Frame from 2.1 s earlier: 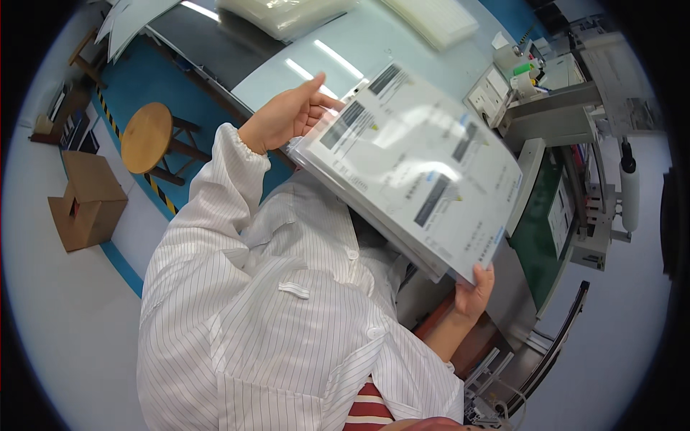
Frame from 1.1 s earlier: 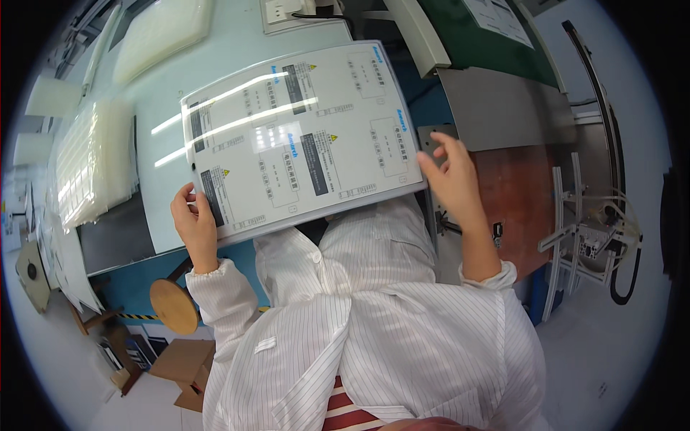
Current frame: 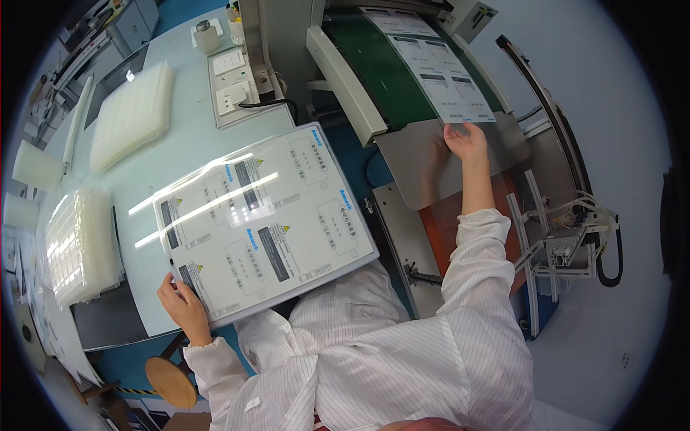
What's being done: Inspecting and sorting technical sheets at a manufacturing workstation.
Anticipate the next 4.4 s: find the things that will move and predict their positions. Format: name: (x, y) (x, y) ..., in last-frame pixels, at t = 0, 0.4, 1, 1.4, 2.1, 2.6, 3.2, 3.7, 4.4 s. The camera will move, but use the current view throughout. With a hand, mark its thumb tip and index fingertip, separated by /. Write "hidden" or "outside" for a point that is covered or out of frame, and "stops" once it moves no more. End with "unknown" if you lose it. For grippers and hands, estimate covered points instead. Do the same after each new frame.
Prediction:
glossy printed label sheet: (444, 77) (450, 84) (467, 118) (469, 121) (459, 119) (438, 153) (454, 251) (590, 345) (204, 217)
glossy printed label sheet: (399, 22) (399, 22) (399, 22) (399, 22) (399, 22) (399, 22) (399, 22) (427, 172) (41, 345)
left hand: (177, 282)/(170, 274) (178, 281)/(172, 273) (177, 279)/(171, 271) (178, 280)/(172, 272) (178, 281)/(171, 272) (180, 281)/(173, 272) (199, 266)/(193, 252) (422, 169)/(417, 168) unknown
right hand: (465, 122)/(454, 124) (454, 110)/(453, 115) (486, 164)/(489, 175) (492, 157)/(488, 160) (468, 153)/(467, 154) (440, 196)/(437, 194) (601, 224)/(604, 193) (615, 351)/(632, 348) (547, 212)/(570, 198)

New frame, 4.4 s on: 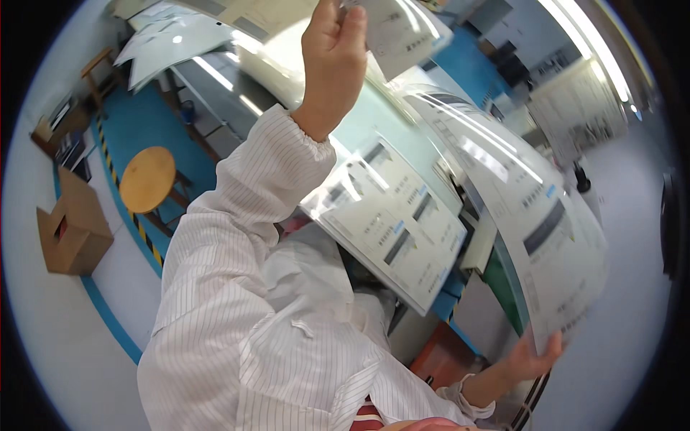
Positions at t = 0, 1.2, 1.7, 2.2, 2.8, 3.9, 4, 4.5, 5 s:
glossy printed label sheet: (517, 199) (388, 209) (388, 209) (394, 211) (394, 211) (394, 211) (394, 211) hidden hidden
glossy printed label sheet: (323, 16) (232, 65) (270, 49) (262, 51) stops
glossy printed label sheet: (527, 231) (527, 231) (527, 231) (527, 231) (527, 231) (537, 234) (528, 204) (395, 205) (393, 212)
left hand: (365, 14)/(376, 1) (259, 66)/(261, 74) (272, 64)/(275, 75) (340, 159)/(338, 146) (347, 167)/(349, 144) (361, 170)/(359, 146) (362, 167)/(359, 148) (342, 148)/(345, 162) (339, 164)/(338, 155)
right hand: (543, 334)/(558, 330) (436, 281)/(431, 281) (435, 283)/(433, 290) (432, 288)/(441, 297) (509, 300)/(503, 297) (575, 269)/(574, 259) (579, 268)/(581, 253) (451, 292)/(450, 286) (430, 299)/(431, 309)

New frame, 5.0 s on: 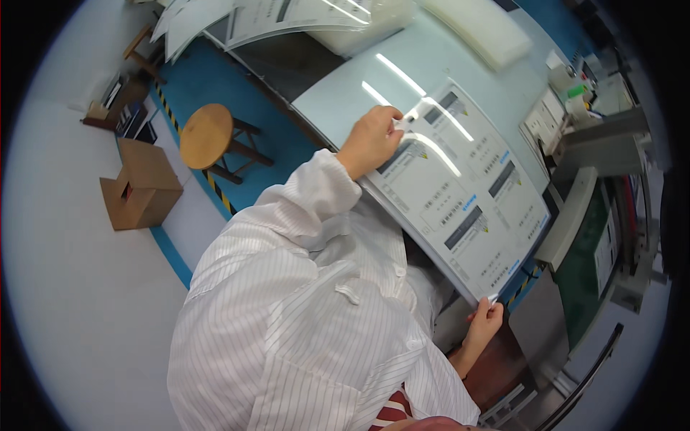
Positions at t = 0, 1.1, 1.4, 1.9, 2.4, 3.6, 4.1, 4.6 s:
glossy printed label sheet: (293, 11) (302, 26) (306, 37) (327, 66) (354, 84) (447, 185) (453, 185) (453, 185)
glossy printed label sheet: (461, 194) (434, 158) (434, 158) (434, 158) (434, 158) hidden hidden hidden
glossy printed label sheet: (605, 253) (605, 253) (605, 253) (605, 253) (605, 253) (605, 253) (547, 352) (591, 307)
left hand: (398, 131)/(397, 119) (353, 54)/(357, 55) (354, 71)/(356, 65) (320, 98)/(336, 95) (252, 86)/(263, 74) (364, 151)/(345, 150) (367, 153)/(355, 135) (372, 159)/(358, 134)
right hand: (485, 296)/(483, 307) (497, 289)/(514, 274) (465, 178)/(465, 160) (383, 103)/(383, 106) (457, 177)/(447, 159) (486, 306)/(499, 309) (531, 358)/(525, 359) (593, 358)/(602, 350)

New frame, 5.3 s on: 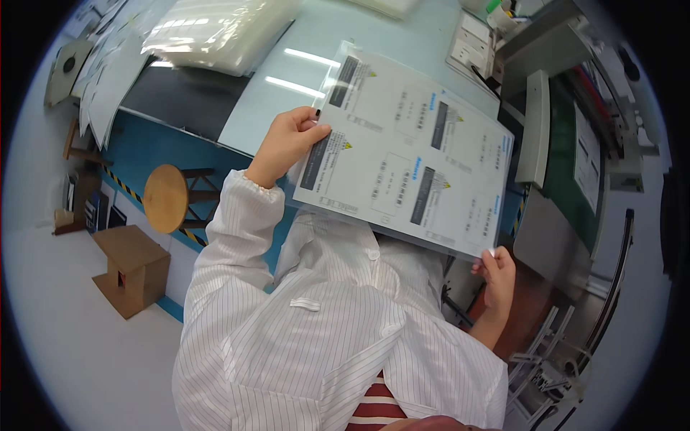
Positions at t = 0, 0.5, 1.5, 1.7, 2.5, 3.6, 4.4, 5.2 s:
glossy printed label sheet: (586, 159) (586, 159) (586, 159) (586, 159) (595, 223) (426, 157) (418, 155) (417, 155)
left hand: (328, 124)/(331, 121) (325, 117)/(322, 93) (318, 117)/(305, 101) (311, 117)/(302, 100) (319, 120)/(310, 104) (326, 142)/(329, 138) (306, 151)/(301, 141) (326, 123)/(311, 110)
right hand: (489, 251)/(491, 258) (471, 252)/(477, 261) (555, 273)/(551, 270) (555, 280)/(552, 276) (576, 256)/(576, 259) (489, 243)/(487, 245) (479, 242)/(492, 238) (565, 260)/(557, 261)

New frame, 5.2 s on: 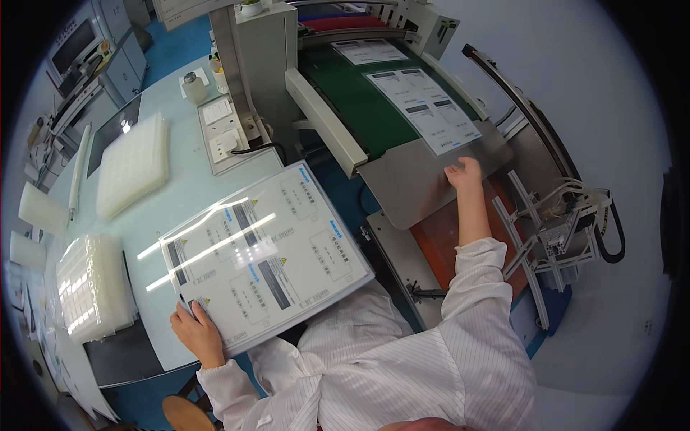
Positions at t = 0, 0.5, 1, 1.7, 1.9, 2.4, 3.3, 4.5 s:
glossy printed label sheet: (427, 106) (427, 106) (411, 107) (413, 100) (406, 99) (408, 100) (227, 280) (253, 259)
left hand: (193, 304)/(180, 303) (194, 310)/(180, 307) (200, 301)/(183, 302) (198, 298)/(182, 299) (199, 298)/(183, 299) (198, 298)/(183, 298) (176, 317)/(190, 310) (194, 308)/(179, 300)
right hand: (459, 155)/(458, 161) (456, 139)/(451, 142) (442, 130)/(454, 128) (430, 127)/(432, 117) (425, 128)/(427, 121) (424, 124)/(427, 116) (349, 276)/(325, 270) (327, 232)/(337, 204)

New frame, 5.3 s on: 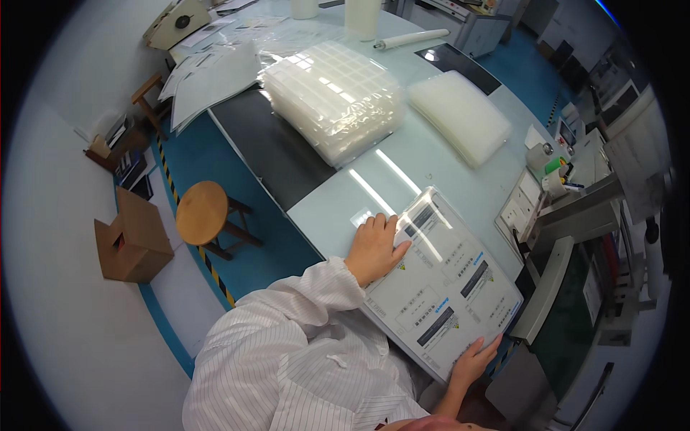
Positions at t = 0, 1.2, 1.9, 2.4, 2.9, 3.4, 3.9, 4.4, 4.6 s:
glossy printed label sheet: (592, 296) (592, 296) (592, 296) (592, 296) (592, 296) (592, 296) (566, 358) (565, 371) (560, 386)
left hand: (404, 244)/(396, 218) (402, 247)/(396, 221) (400, 243)/(395, 221) (395, 240)/(391, 219) (388, 227)/(383, 209) (386, 230)/(381, 213) (395, 232)/(389, 215) stops
right hand: (483, 339)/(501, 333) (485, 342)/(503, 335) (484, 339)/(503, 332) (480, 340)/(500, 332) (514, 354)/(527, 354) (541, 384)/(539, 380) (547, 384)/(542, 383) (540, 399)/(535, 401) (548, 405)/(544, 405)

